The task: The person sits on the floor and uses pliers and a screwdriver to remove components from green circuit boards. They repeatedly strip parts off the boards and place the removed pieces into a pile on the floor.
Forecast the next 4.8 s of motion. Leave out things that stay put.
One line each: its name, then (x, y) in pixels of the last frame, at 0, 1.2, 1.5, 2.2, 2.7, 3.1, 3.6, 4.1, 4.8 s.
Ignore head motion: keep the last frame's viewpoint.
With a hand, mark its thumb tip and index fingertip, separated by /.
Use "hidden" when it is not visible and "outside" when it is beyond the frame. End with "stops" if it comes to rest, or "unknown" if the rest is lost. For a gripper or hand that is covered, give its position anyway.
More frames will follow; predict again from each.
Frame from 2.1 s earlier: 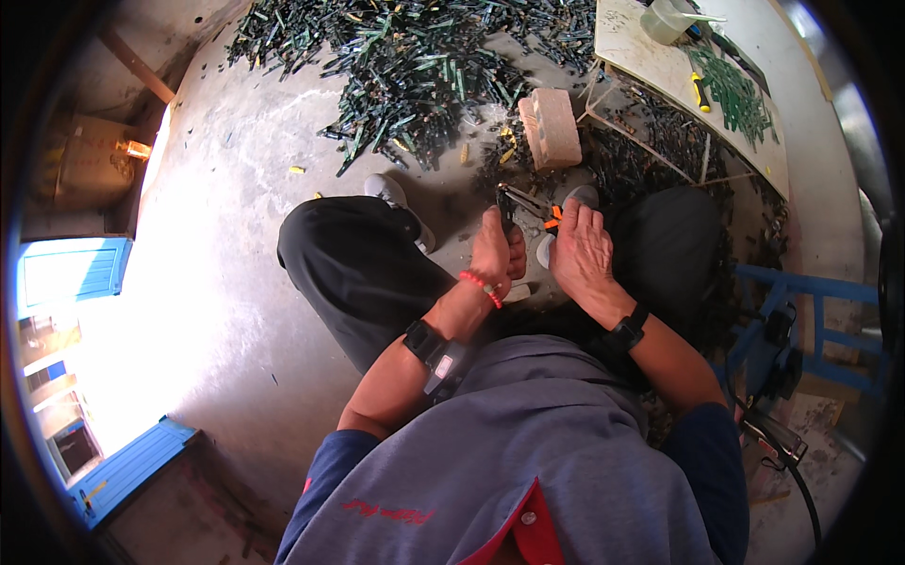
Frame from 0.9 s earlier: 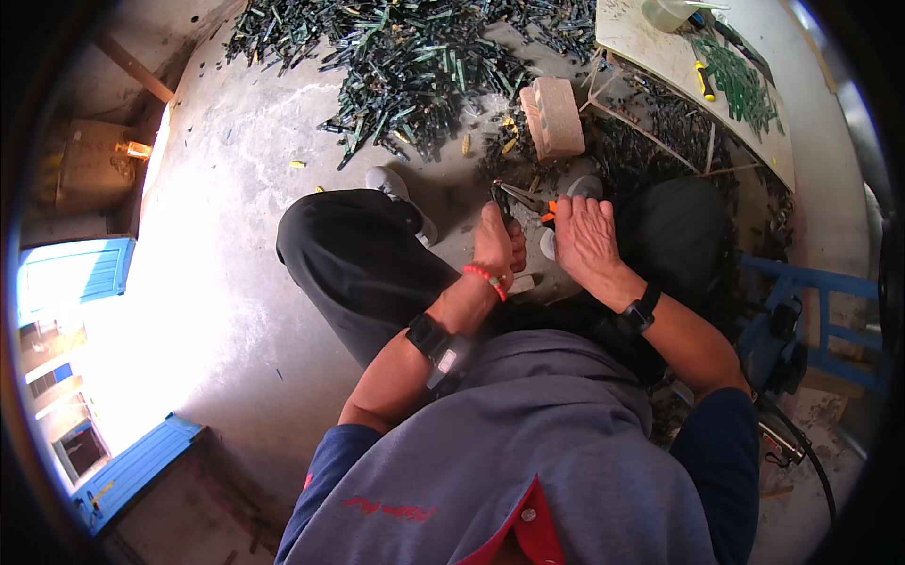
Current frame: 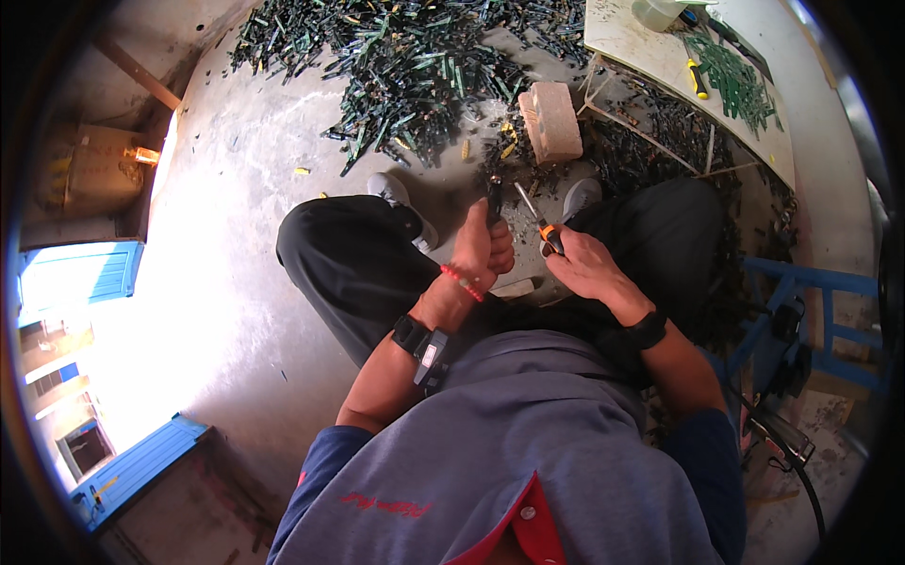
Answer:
orange and black needle-nose pliers: (544, 227) (532, 224) (529, 223) (522, 221) (528, 226) (541, 230) (535, 223) (533, 222) (538, 213)
right hand: (552, 254)/(555, 241) (543, 255)/(552, 244) (535, 255)/(548, 246) (533, 249)/(544, 243) (534, 252)/(543, 254) (545, 255)/(551, 248) (543, 252)/(552, 241) (542, 251)/(554, 239) (556, 231)/(563, 216)

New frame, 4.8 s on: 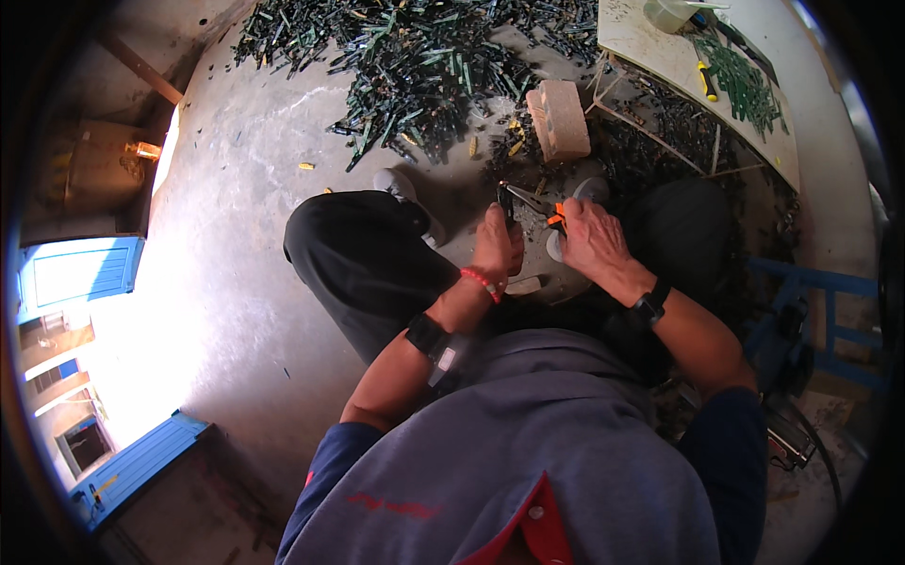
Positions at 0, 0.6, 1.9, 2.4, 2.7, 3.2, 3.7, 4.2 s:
orange and black needle-nose pliers: (549, 210) (549, 250) (545, 220) (535, 221) (535, 219) (555, 207) (543, 230) (549, 217)
right hand: (567, 229)/(573, 214) (566, 279)/(560, 276) (551, 251)/(563, 239) (534, 253)/(540, 249) (534, 250)/(542, 242) (565, 225)/(572, 211) (556, 261)/(554, 254) (553, 244)/(567, 228)

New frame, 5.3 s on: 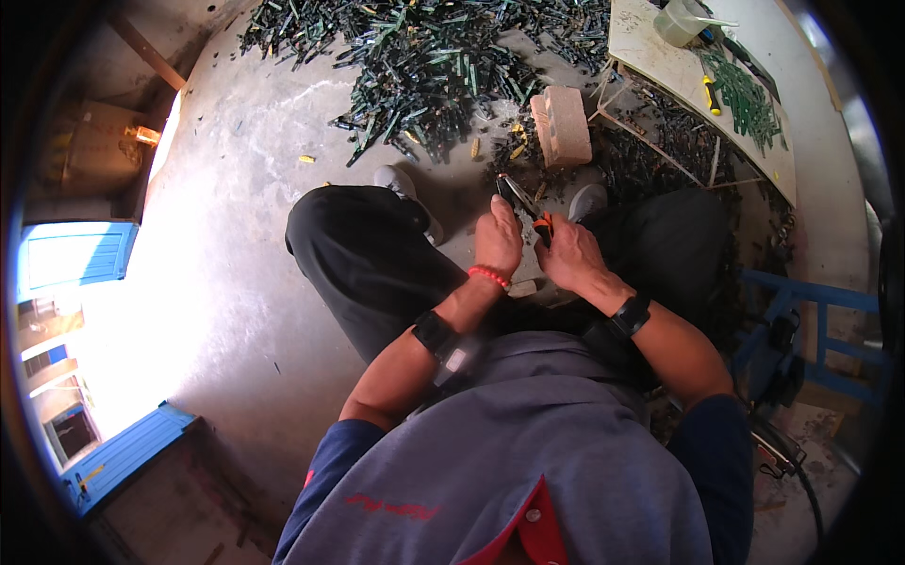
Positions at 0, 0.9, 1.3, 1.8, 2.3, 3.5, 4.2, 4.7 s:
orange and black needle-nose pliers: (539, 218) (560, 228) (550, 223) (543, 223) (540, 224) (562, 220) (552, 222) (548, 227)
right hand: (539, 243)/(554, 230) (558, 261)/(559, 257) (551, 250)/(566, 238) (539, 252)/(553, 248) (538, 253)/(550, 246) (568, 240)/(574, 231) (553, 247)/(565, 238) (547, 254)/(560, 245)

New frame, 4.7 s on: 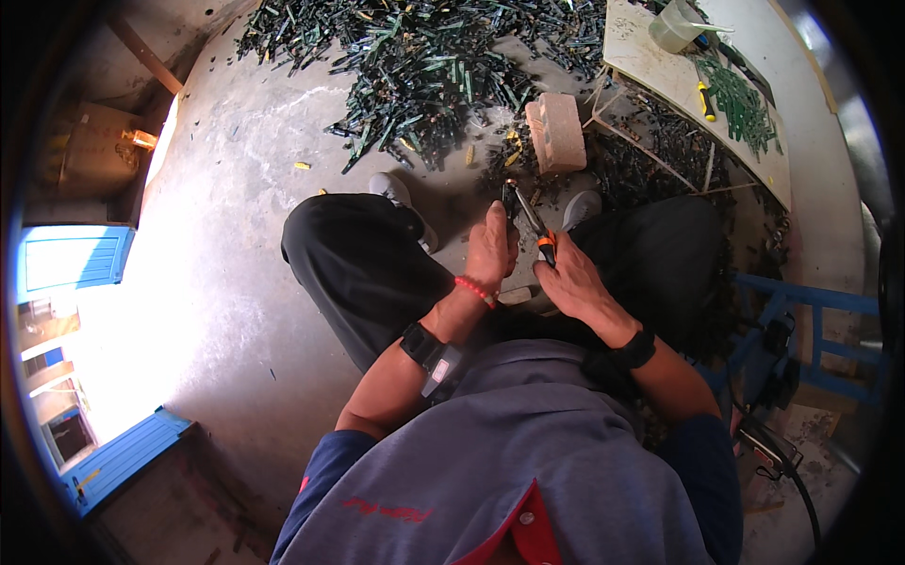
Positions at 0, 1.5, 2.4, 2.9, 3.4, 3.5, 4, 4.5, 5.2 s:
orange and black needle-nose pliers: (542, 234) (553, 213) (543, 227) (543, 226) (529, 233) (529, 230) (551, 212) (558, 239) (642, 140)
narrow green and black circuit board strip: (509, 203) (509, 213) (501, 201) (505, 201) (506, 199) (506, 198) (506, 212) (512, 204) (530, 157)
left hand: (494, 198)/(496, 243) (496, 203)/(502, 244) (486, 195)/(494, 239) (490, 193)/(501, 239) (497, 201)/(507, 238) (498, 201)/(508, 237) (493, 200)/(499, 244) (497, 198)/(503, 238) (516, 156)/(520, 192)
right hand: (541, 262)/(554, 252) (562, 235)/(571, 217) (545, 255)/(559, 243) (543, 254)/(558, 243) (528, 262)/(532, 254) (528, 262)/(530, 256) (560, 233)/(570, 212) (561, 265)/(565, 269) (636, 165)/(626, 164)

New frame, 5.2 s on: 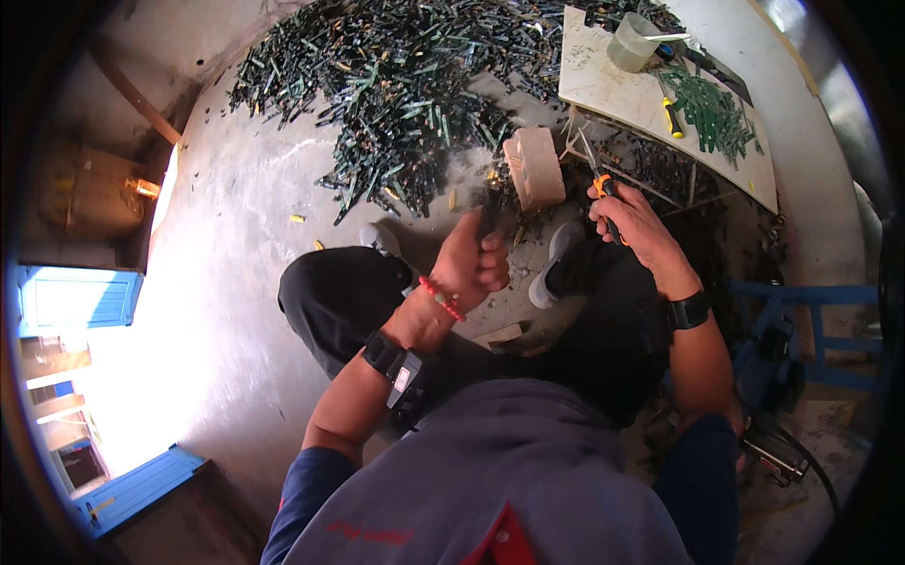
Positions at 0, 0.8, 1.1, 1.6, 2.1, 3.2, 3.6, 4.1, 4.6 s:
orange and black needle-nose pliers: (600, 175) (614, 90) (607, 83) stops
narrow green and black circuit board strip: (489, 209) (538, 124) (537, 121) (532, 101) (563, 101) (528, 121) (533, 128) (540, 124) (544, 128)
yellow and black screwdriver: (669, 107) (669, 107) (669, 107) (669, 107) (669, 107) (667, 117) (646, 103) (569, 97) (575, 89)
left hand: (477, 209)/(481, 245) (528, 121)/(531, 150) (524, 113)/(530, 142) (508, 94)/(550, 130) (505, 95)/(540, 146) (500, 97)/(513, 135) (503, 106)/(519, 136) (511, 103)/(524, 129) (508, 120)/(512, 152)
right hand: (596, 202)/(589, 201) (612, 104)/(632, 95) (577, 113)/(579, 107) (527, 113)/(536, 90) (563, 96)/(555, 91) (664, 128)/(674, 131) (639, 112)/(639, 114) (572, 114)/(579, 110) (578, 104)/(569, 96)

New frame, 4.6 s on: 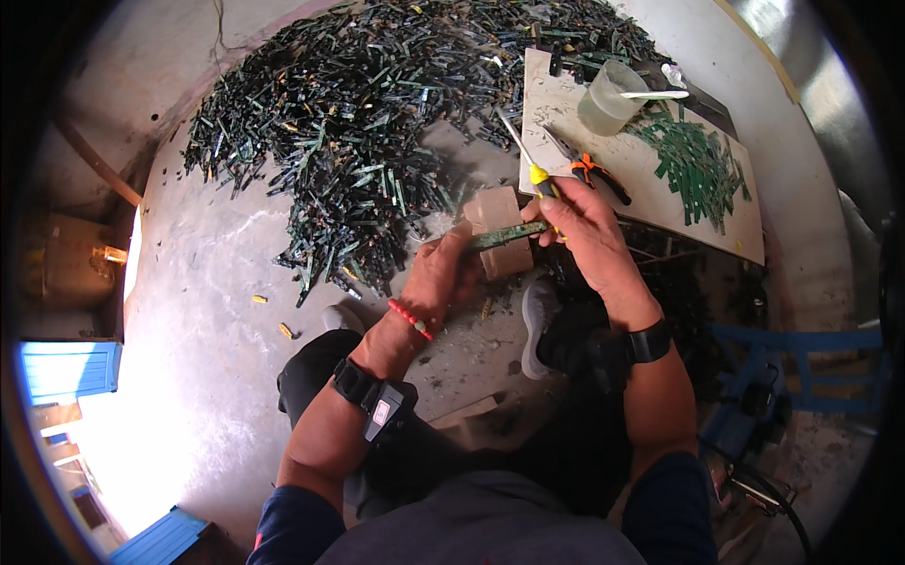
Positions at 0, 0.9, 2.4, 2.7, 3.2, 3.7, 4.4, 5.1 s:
narrow green and black circuit board strip: (503, 234) (498, 216) (497, 228) (493, 229) (471, 221) (474, 230) stops
yellow and black screwdriver: (542, 179) (549, 190) (547, 195) (540, 200) (575, 207) (604, 232) (603, 232) (597, 233)
left hand: (461, 223)/(468, 262) (454, 215)/(464, 256) (454, 222)/(462, 274) (458, 226)/(457, 272) (444, 219)/(435, 264) (438, 225)/(427, 268) (434, 226)/(424, 271) (437, 233)/(432, 268)
right hand: (544, 206)/(534, 189) (529, 202)/(520, 202) (536, 215)/(516, 206) (530, 214)/(512, 206) (587, 217)/(576, 201) (625, 226)/(614, 217) (626, 217)/(616, 216) (617, 216)/(611, 218)

